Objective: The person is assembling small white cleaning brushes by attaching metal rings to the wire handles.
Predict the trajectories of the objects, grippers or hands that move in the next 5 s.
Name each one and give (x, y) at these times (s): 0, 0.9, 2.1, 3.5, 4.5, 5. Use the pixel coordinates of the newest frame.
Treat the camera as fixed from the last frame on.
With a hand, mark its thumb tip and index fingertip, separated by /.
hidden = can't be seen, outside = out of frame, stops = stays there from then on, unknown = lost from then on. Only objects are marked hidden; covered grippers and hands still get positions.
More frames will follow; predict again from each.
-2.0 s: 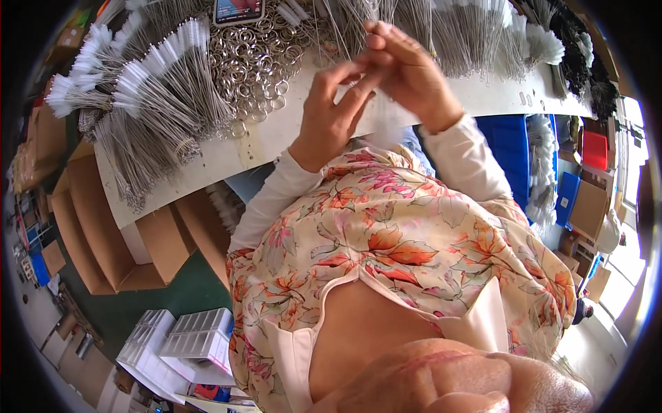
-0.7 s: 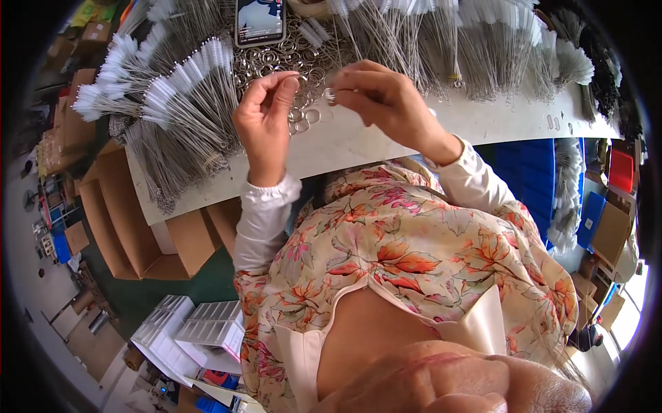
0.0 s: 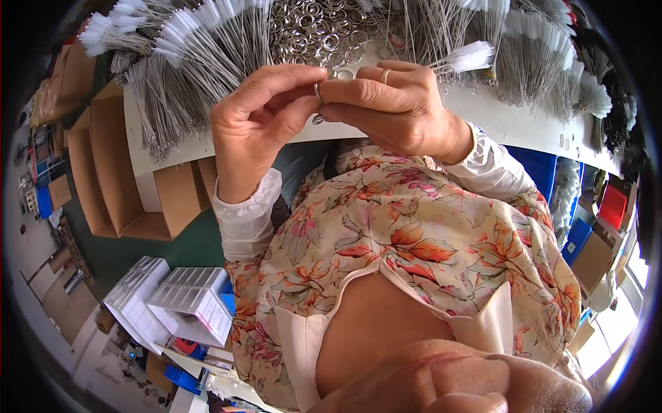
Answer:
bunch of white wire brushes: (440, 68) (342, 82) (330, 86) (405, 105) stops
metal ring: (318, 92) (324, 75) (312, 78) (327, 112) stops
left hand: (314, 100)/(314, 72) (317, 86)/(317, 59) (307, 83)/(305, 58) (142, 78)/(137, 87) (122, 83)/(128, 71) (140, 95)/(152, 86)
right hand: (350, 116)/(330, 107) (338, 76)/(335, 80) (330, 85)/(325, 84) outside (538, 40)/(533, 42) (557, 68)/(559, 71)

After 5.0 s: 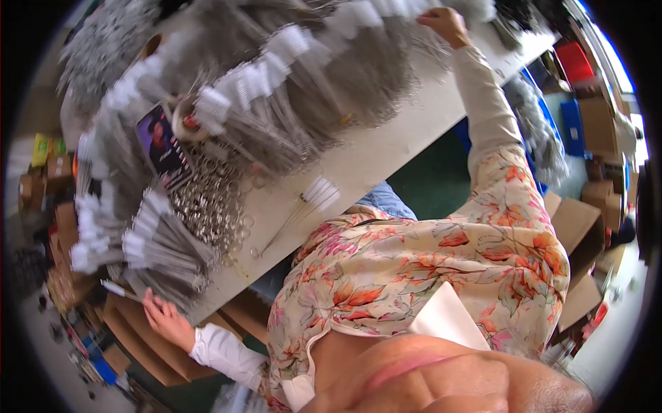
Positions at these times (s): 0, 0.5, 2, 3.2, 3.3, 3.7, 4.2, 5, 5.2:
bunch of white wire brushes: (300, 212) (300, 212) (300, 212) (262, 232) (275, 233) (261, 232) (263, 234) (239, 268) (236, 278)
metal ring: (255, 253) hidden hidden (232, 252) (224, 255) (213, 256) (219, 251) (199, 293) (185, 311)
bunch of white wire brushes: (124, 292) (173, 246) (314, 215) (256, 254) (242, 255) (219, 260) (225, 253) (224, 296) (234, 308)
left hand: (143, 300)/(147, 288) (214, 254)/(215, 236) (284, 258)/(268, 249) (231, 260)/(216, 247) (224, 263)/(203, 251) (212, 264)/(192, 255) (208, 257)/(205, 247) (186, 304)/(192, 294) (174, 326)/(180, 311)
right hand: (423, 19)/(428, 18) (293, 98)/(257, 110) (314, 230)/(320, 230) (253, 256)/(254, 254) (240, 254)/(243, 254) (211, 257)/(212, 252) (222, 258)/(223, 256) (222, 293)/(218, 289) (211, 300)/(203, 293)

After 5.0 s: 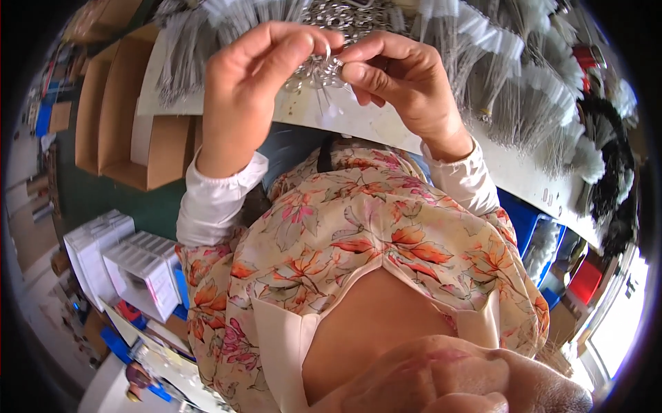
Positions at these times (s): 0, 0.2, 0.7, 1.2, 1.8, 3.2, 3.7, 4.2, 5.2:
bunch of white wire brushes: (329, 95) (298, 107) (208, 182) (241, 211) hidden hidden hidden hidden hidden
metal ring: (322, 50) (267, 49) hidden hidden hidden hidden hidden hidden hidden
bunch of white wire brushes: (346, 81) (315, 107) hidden hidden hidden hidden hidden hidden hidden
left hand: (308, 35)/(323, 40) (240, 41)/(270, 39) (225, 146)/(230, 147) (275, 201)/(273, 200) (177, 66)/(192, 58) outside outside outside (160, 46)/(180, 48)
right hand: (346, 78)/(337, 72) (292, 78)/(288, 67) (317, 125)/(313, 123) (312, 137)/(310, 137) (356, 55)/(351, 52) unknown

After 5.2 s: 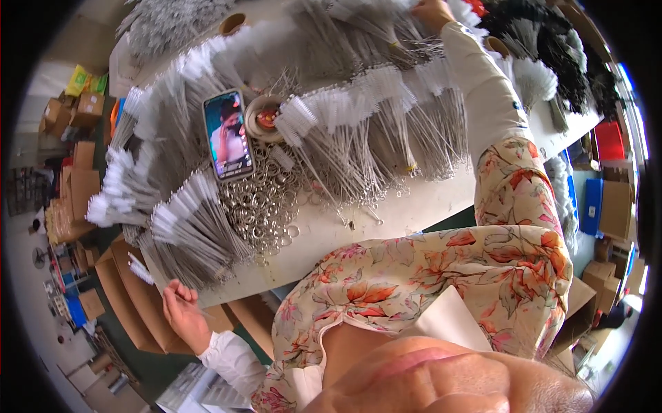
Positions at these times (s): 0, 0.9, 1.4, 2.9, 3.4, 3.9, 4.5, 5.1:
bunch of white wire brushes: (148, 277) (310, 248) (470, 156) (351, 240) (371, 216) (358, 219) (291, 244) (350, 215)
metal ring: hidden hidden hidden (295, 239) (296, 260) (288, 255) (274, 248) (291, 241)
left hand: (163, 289)/(174, 281) (305, 223)/(304, 219) (348, 242)/(346, 230) (291, 242)/(289, 232) (290, 265)/(290, 251) (289, 262)/(284, 243) (272, 254)/(264, 239) (217, 196)/(211, 201)
right hand: outside (314, 188)/(296, 193) (423, 193)/(423, 192) (304, 265)/(300, 261) (322, 267)/(309, 268) (310, 267)/(297, 266) (284, 247)/(285, 243) (304, 240)/(298, 237)

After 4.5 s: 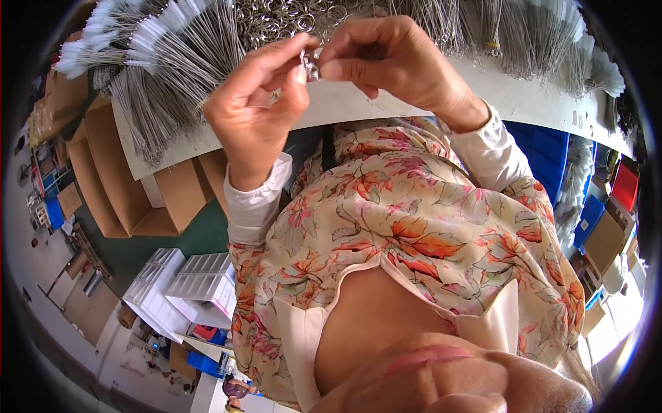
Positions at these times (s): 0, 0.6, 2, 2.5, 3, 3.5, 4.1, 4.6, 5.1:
bunch of white wire brushes: (331, 70) (404, 78) (389, 79) stops
metal ring: (305, 62) (314, 89) (306, 88) (306, 88) (306, 88) hidden hidden hidden (307, 87)
bunch of white wire brushes: hidden hidden hidden (67, 127) (102, 95) (245, 98) (456, 69) (420, 92) (532, 121)
left hand: (300, 70)/(298, 37) (223, 22)/(212, 31) (137, 116)/(139, 118) (88, 129)/(87, 119) (127, 116)/(141, 95) (290, 31)/(278, 22) (375, 86)/outside (395, 138)/(382, 117) (313, 91)/(298, 90)
right hand: (328, 59)/(325, 60) (334, 90)/(327, 84) (526, 2)/(530, 2) unknown

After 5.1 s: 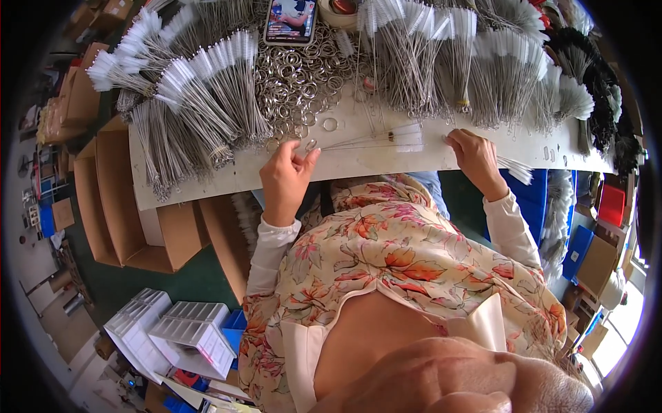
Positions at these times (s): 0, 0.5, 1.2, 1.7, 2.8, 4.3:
bunch of white wire brushes: (378, 139) (386, 133) (359, 157) (366, 135) (328, 152) (277, 239)
metal ring: (308, 147) (305, 140) (332, 132) (339, 109) (286, 122) hidden
bunch of white wire brushes: (502, 163) (412, 141) (379, 173) (356, 116) (317, 133) hidden
left hand: (313, 150)/(301, 148) (305, 138)/(306, 137) (327, 135)/(335, 113) (328, 113)/(329, 80) (280, 120)/(297, 116) (301, 221)/(299, 216)
right hand: (453, 141)/(454, 140) (343, 159)/(345, 153) (360, 158)/(356, 166) (353, 112)/(349, 114) (326, 129)/(315, 126) (299, 179)/(296, 180)

